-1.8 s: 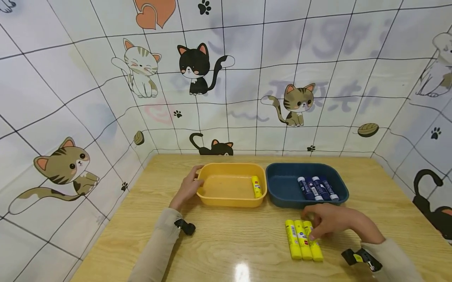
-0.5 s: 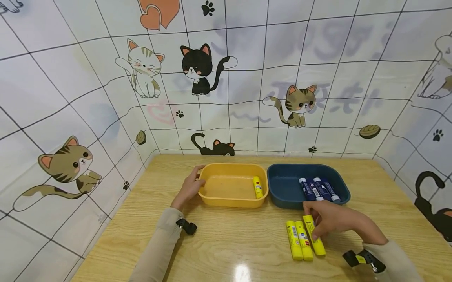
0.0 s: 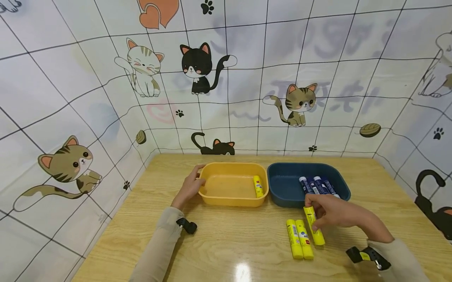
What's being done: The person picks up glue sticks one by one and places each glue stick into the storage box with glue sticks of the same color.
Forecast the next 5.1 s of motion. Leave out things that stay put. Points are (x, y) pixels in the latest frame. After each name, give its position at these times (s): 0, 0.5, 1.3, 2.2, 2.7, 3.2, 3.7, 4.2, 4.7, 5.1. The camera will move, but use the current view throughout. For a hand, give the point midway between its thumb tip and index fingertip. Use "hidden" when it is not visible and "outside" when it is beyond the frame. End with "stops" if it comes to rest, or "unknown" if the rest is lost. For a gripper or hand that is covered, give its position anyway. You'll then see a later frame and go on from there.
yellow glue stick: (314, 226) (306, 209) (277, 179) (250, 173) (249, 181) (250, 184) stops
right hand: (312, 220) (304, 205) (276, 174) (251, 167) (249, 175) (249, 177) (254, 182) (262, 181) (296, 216) (300, 226)

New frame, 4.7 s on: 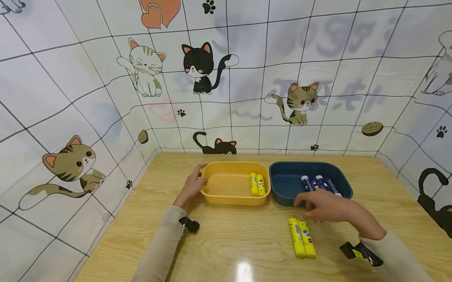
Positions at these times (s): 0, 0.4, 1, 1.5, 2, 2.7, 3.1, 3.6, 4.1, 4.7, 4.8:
yellow glue stick: (307, 237) (307, 237) (307, 238) (309, 230) (309, 226) (292, 203) (281, 191) (255, 174) (243, 172) (245, 180) (246, 182)
right hand: (298, 215) (302, 225) (306, 231) (308, 226) (307, 222) (290, 200) (280, 187) (256, 170) (244, 169) (245, 175) (246, 177)

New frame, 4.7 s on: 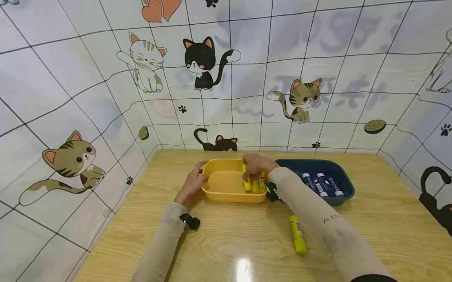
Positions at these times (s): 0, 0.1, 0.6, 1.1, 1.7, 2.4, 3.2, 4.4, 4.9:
yellow glue stick: (298, 235) (298, 235) (298, 235) (298, 235) (298, 235) (298, 235) (297, 231) (249, 168) (241, 174)
right hand: (246, 173) (247, 174) (249, 180) (250, 169) (281, 185) (295, 222) (296, 227) (252, 166) (243, 168)

